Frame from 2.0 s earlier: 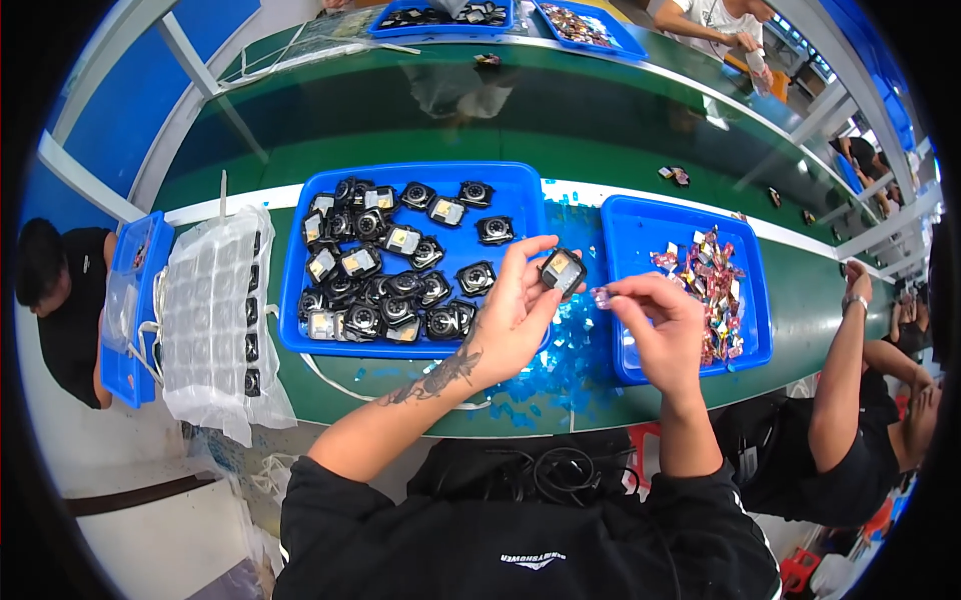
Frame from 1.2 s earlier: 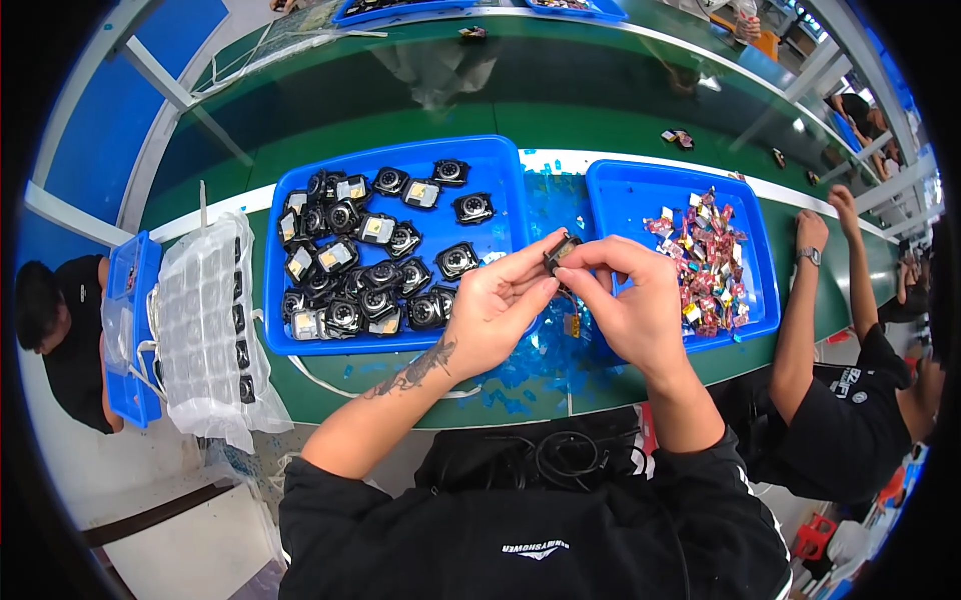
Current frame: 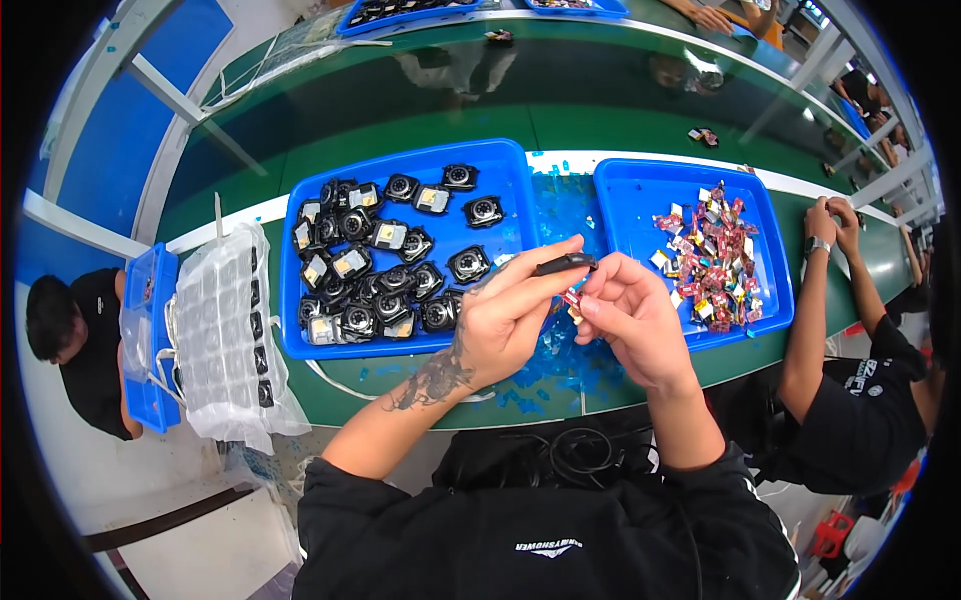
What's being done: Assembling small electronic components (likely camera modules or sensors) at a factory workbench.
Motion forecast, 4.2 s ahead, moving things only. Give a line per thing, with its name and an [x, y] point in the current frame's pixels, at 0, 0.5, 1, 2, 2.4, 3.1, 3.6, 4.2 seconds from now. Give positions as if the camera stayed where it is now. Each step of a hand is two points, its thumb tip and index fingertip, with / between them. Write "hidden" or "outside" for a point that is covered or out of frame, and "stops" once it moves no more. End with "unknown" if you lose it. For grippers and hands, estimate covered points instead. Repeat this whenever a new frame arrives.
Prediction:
black watch-style housing: [565, 265] [564, 284] [567, 288] [579, 278] [582, 278] [569, 165] [582, 131] [625, 135]
red circuit board with battery: [572, 303] [582, 306] [583, 311] [585, 298] [584, 297] [577, 160] [574, 124] [619, 128]
left hand: [547, 289]/[581, 267] [562, 304]/[563, 287] [562, 303]/[568, 287] [574, 305]/[588, 264] [575, 303]/[590, 265] [523, 291]/[518, 245] unknown
right hand: [587, 302]/[588, 287] [592, 310]/[591, 294] [595, 303]/[593, 290] [590, 295]/[617, 267] [590, 295]/[621, 264] [586, 178]/[593, 142] [583, 138]/[593, 119] [596, 113]/[601, 110]

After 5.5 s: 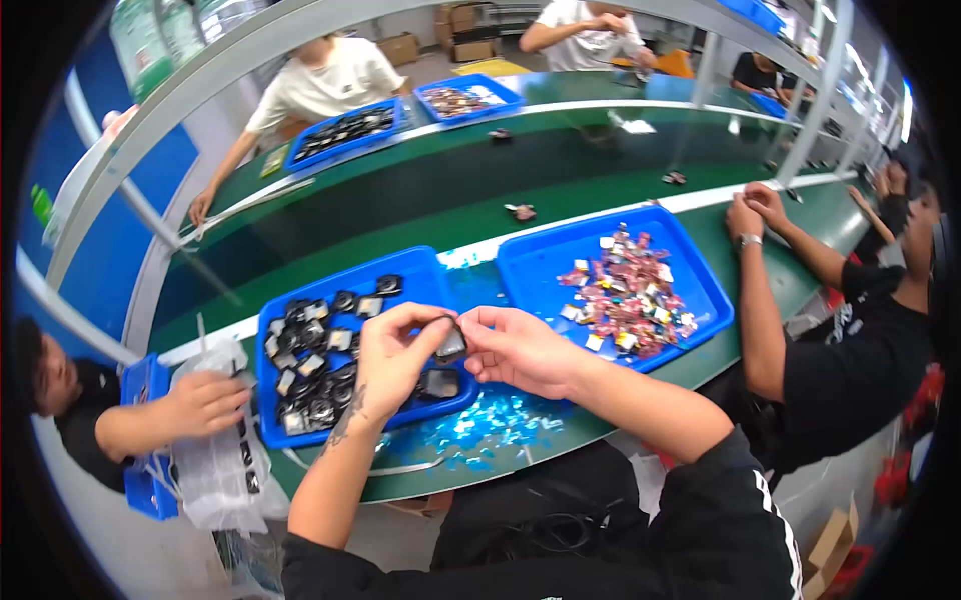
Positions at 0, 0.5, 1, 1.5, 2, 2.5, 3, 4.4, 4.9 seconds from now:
black watch-style housing: [447, 342] [461, 327] [450, 327] [484, 348] [477, 351] [457, 343] [459, 331] [480, 335] [464, 325]
red circuit board with battery: hidden [590, 269] [573, 269] [490, 355] [480, 353] [469, 339] [482, 356] [477, 361] [480, 345]
left hand: [446, 320]/[453, 313] [456, 327]/[457, 299] [457, 336]/[461, 305] [515, 377]/[511, 361] [510, 370]/[510, 360] [494, 353]/[502, 356] [480, 350]/[474, 300] [491, 364]/[495, 318] [487, 363]/[497, 335]
right hand: [470, 319]/[460, 332] [612, 272]/[605, 264] [594, 285]/[600, 276] [519, 345]/[522, 348] [514, 347]/[520, 342] [530, 344]/[521, 337] [526, 342]/[523, 326] [494, 341]/[521, 330] [525, 355]/[526, 345]

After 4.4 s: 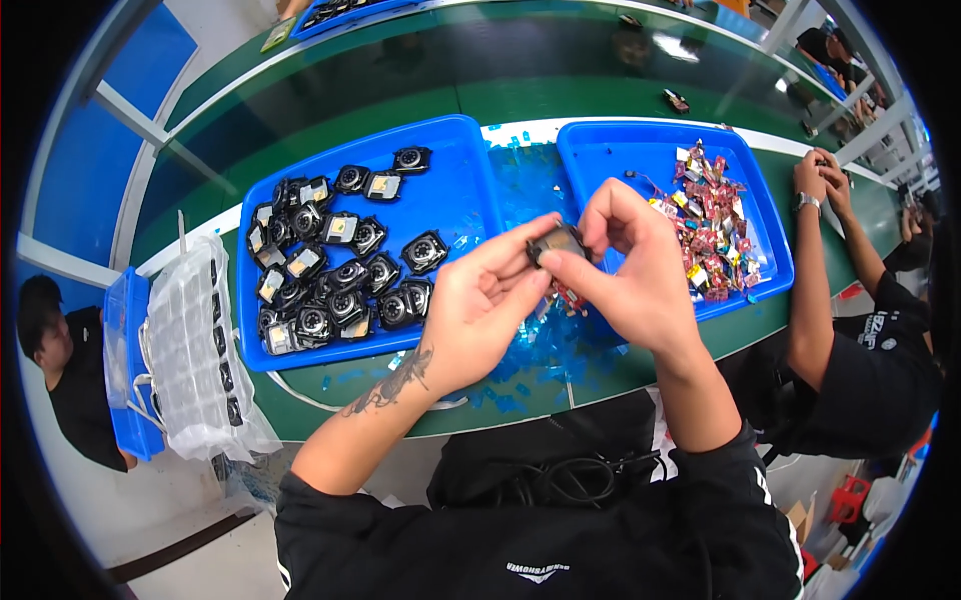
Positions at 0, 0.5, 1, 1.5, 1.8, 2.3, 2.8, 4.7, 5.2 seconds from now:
black watch-style housing: [557, 246] [527, 226] [534, 258] [536, 257] [499, 246] [540, 91] [581, 65] stops
red circuit board with battery: [565, 294] [562, 265] [546, 286] [534, 284] [501, 276] [532, 93] [571, 64] stops
black watch-style housing: [425, 252] [425, 252] [425, 252] [425, 252] [425, 252] [425, 252] hidden [522, 251] [517, 250]
left hand: [546, 282]/[555, 220] [540, 280]/[558, 244] [559, 294]/[571, 267] [552, 286]/[561, 226] [539, 279]/[500, 191] [591, 349]/[631, 320] [495, 295]/[455, 249] [555, 284]/[555, 276] [549, 278]/[548, 277]
right hand: [555, 252]/[592, 242] [591, 276]/[595, 264] [575, 282]/[584, 255] [568, 273]/[592, 224] [565, 247]/[573, 189] [554, 105]/[568, 85] [436, 256]/[432, 232] [573, 258]/[582, 246] [565, 263]/[575, 254]

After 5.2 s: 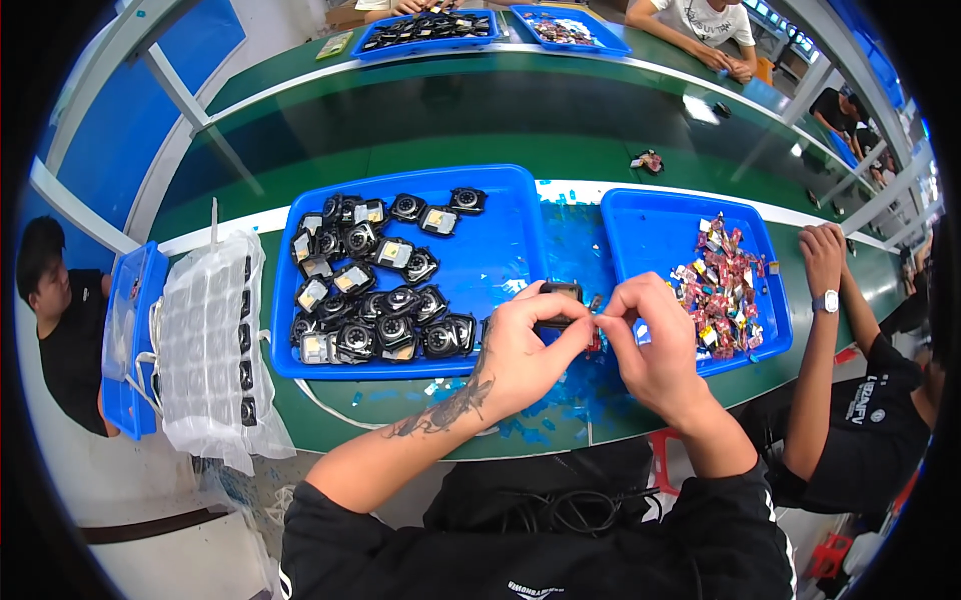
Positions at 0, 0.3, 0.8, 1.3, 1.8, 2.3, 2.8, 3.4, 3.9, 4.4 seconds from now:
black watch-style housing: [559, 298] [561, 294] [566, 284] [599, 298] [606, 296] [614, 298] [625, 308] [613, 289] [618, 320] [617, 322]
red circuit board with battery: [595, 330] [600, 328] [639, 334] [614, 323] [620, 320] [619, 331] [619, 343] [624, 328] [632, 356] [630, 349]
left hand: [590, 327]/[589, 326] [585, 318]/[588, 320] [568, 301]/[573, 256] [582, 316]/[591, 273] [585, 320]/[592, 268] [586, 327]/[599, 277] [584, 332]/[599, 286] [579, 319]/[607, 289] [587, 352]/[604, 334] [595, 352]/[606, 335]
right hand: [605, 315]/[616, 308] [613, 308]/[604, 279] [638, 321]/[640, 300] [608, 322]/[608, 307] [614, 316]/[614, 303] [609, 323]/[613, 310] [609, 326]/[631, 323] [619, 335]/[623, 315] [634, 360]/[634, 354] [625, 348]/[634, 318]

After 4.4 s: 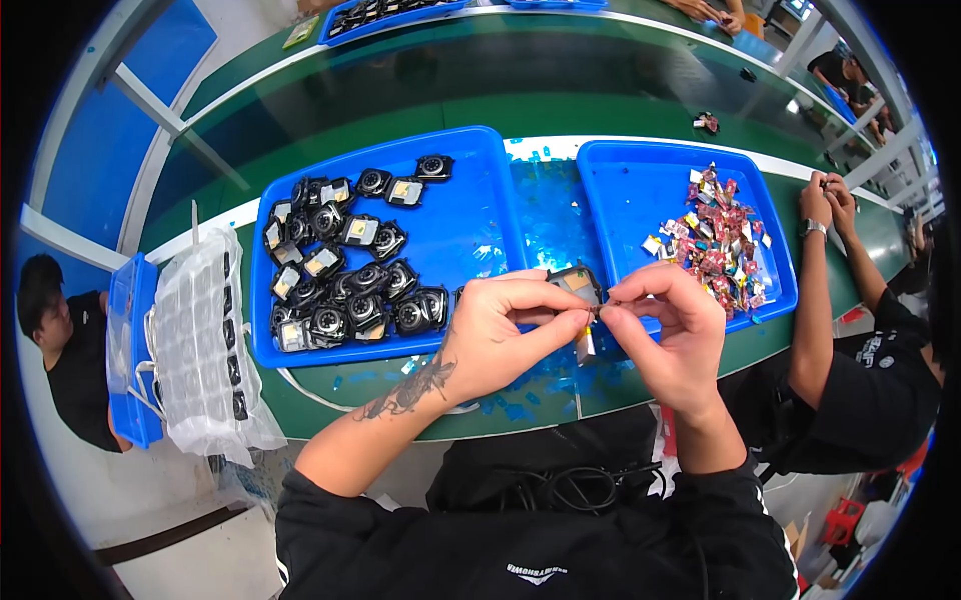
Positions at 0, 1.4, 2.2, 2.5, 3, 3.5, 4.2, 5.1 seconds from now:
black watch-style housing: [575, 288] [567, 104] [602, 93] stops
red circuit board with battery: [590, 319] [558, 99] [599, 86] stops
black watch-style housing: [360, 231] [360, 231] [407, 229] [449, 250] [506, 247] [502, 260] [506, 243] [510, 251]
red circuit board with battery: hidden hidden hidden hidden hidden [660, 221] [653, 234] [577, 271]
left hand: [574, 320]/[587, 301] [589, 324]/[624, 300] [408, 287]/[402, 238] [455, 225]/[459, 202] [511, 248]/[505, 215] [522, 255]/[506, 215] [523, 254]/[515, 211] [562, 291]/[561, 276]
right hand: [607, 314]/[614, 280] [567, 116]/[585, 96] [697, 203]/[696, 204] [709, 194]/[706, 192] [674, 229]/[671, 217] [670, 222]/[670, 213] [660, 237]/[655, 239] [575, 287]/[566, 253]

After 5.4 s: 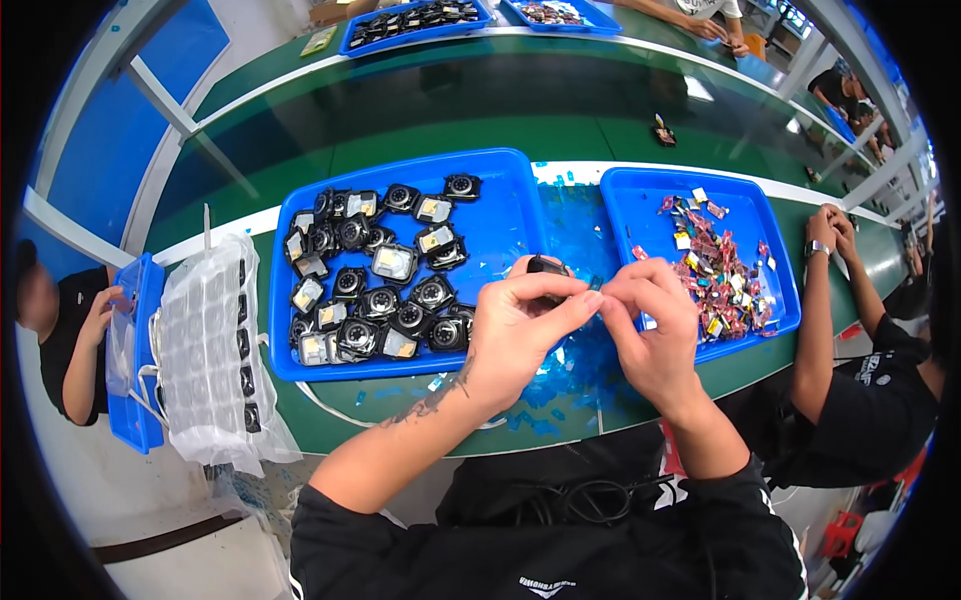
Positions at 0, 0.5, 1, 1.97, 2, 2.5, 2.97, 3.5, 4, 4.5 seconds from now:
black watch-style housing: [547, 273] [548, 280] [538, 270] [592, 263] [593, 264] [589, 268] [593, 272] [573, 261] [589, 283] [598, 302]
red circuit board with battery: [598, 288] [600, 303] [587, 277] [587, 308] [588, 309] [584, 325] [593, 329] [578, 312] [611, 312] [605, 310]
left hand: [589, 309]/[591, 299] [595, 320]/[590, 300] [585, 297]/[582, 285] [581, 295]/[587, 240] [583, 296]/[588, 240] [583, 304]/[589, 246] [585, 310]/[589, 254] [566, 282]/[560, 229] [580, 312]/[608, 285] [598, 322]/[608, 294]
right hand: [605, 301]/[603, 282] [611, 295]/[618, 285] [619, 290]/[608, 266] [601, 288]/[606, 276] [600, 288]/[605, 277] [596, 288]/[601, 276] [596, 289]/[612, 285] [588, 323]/[618, 278] [631, 311]/[629, 299] [618, 316]/[633, 298]

